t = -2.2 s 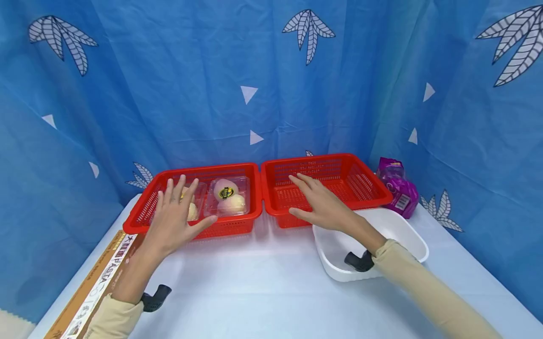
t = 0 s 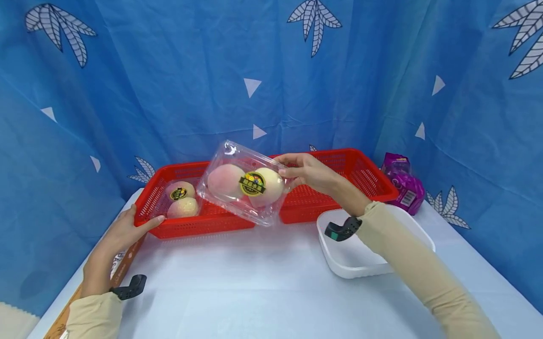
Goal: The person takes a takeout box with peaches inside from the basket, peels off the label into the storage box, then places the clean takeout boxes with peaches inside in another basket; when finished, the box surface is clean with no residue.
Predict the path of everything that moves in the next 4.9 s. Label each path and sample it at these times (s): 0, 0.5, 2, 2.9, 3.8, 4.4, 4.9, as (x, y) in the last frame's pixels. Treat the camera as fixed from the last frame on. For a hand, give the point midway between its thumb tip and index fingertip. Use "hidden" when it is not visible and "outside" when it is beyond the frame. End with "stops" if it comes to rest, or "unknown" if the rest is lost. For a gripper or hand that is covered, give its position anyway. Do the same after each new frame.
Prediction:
clear plastic box of peaches: (244, 184) (266, 249) (271, 255) hidden hidden (269, 252) hidden
round black and yellow sticker: (252, 184) (273, 246) (273, 244) (291, 223) (343, 245) stops
left hand: (147, 213) (146, 212) (260, 251) unknown
right hand: (272, 170) (285, 219) (276, 242) (295, 219) (346, 242) (340, 250) (342, 246)

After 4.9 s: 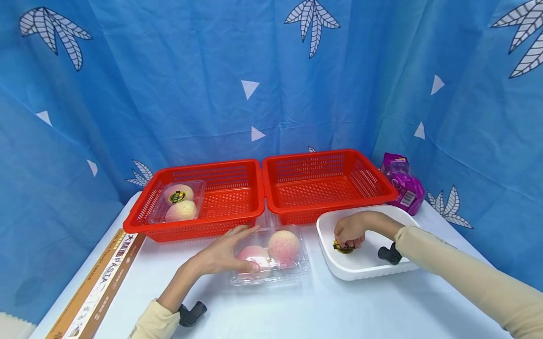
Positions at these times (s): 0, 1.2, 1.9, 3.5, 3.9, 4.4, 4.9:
clear plastic box of peaches: hidden (271, 268) (315, 216) (341, 184) stops
right hand: (343, 247) (291, 248) (346, 208) (360, 188) (320, 181) (230, 185) (191, 208)

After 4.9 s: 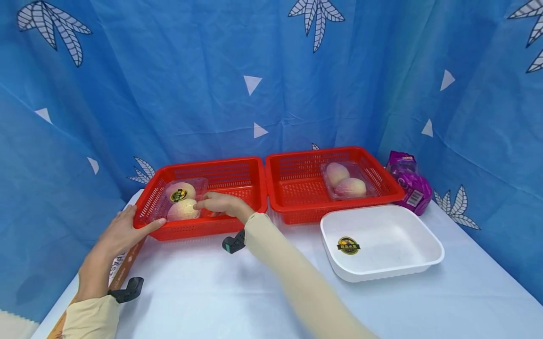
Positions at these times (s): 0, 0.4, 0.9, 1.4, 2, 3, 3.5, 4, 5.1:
clear plastic box of peaches: (182, 201) (182, 200) (190, 198) (199, 194) (221, 190) (270, 255) stops
round black and yellow sticker: (179, 195) (179, 196) (186, 190) (191, 193) (222, 183) (272, 249) (275, 243) (273, 245) (374, 239)
left hand: (144, 213) (145, 214) (146, 214) (145, 214) (144, 214) (253, 251) (259, 248) stops
right hand: (194, 207) (187, 213) (199, 197) (210, 193) (252, 170) (293, 227) (285, 232) (274, 244) (371, 235)

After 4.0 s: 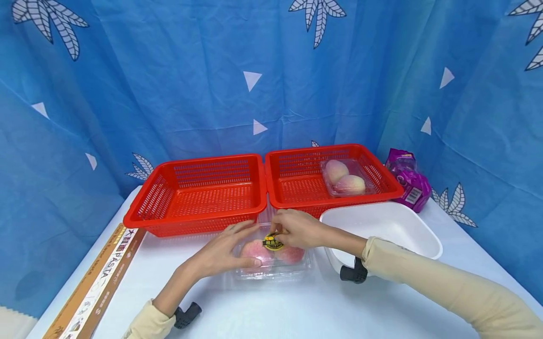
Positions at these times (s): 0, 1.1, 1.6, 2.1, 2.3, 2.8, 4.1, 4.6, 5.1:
clear plastic box of peaches: (274, 252) (275, 252) (275, 252) (275, 251) (275, 251) (274, 251) (275, 256) (280, 267) (317, 237)
round black and yellow sticker: (273, 242) (373, 236) (379, 237) (380, 237) (380, 237) (379, 240) hidden (380, 238) (380, 238)
right hand: (274, 241) (370, 232) (378, 236) (381, 236) (379, 239) (379, 247) (290, 233) (306, 251) (351, 227)

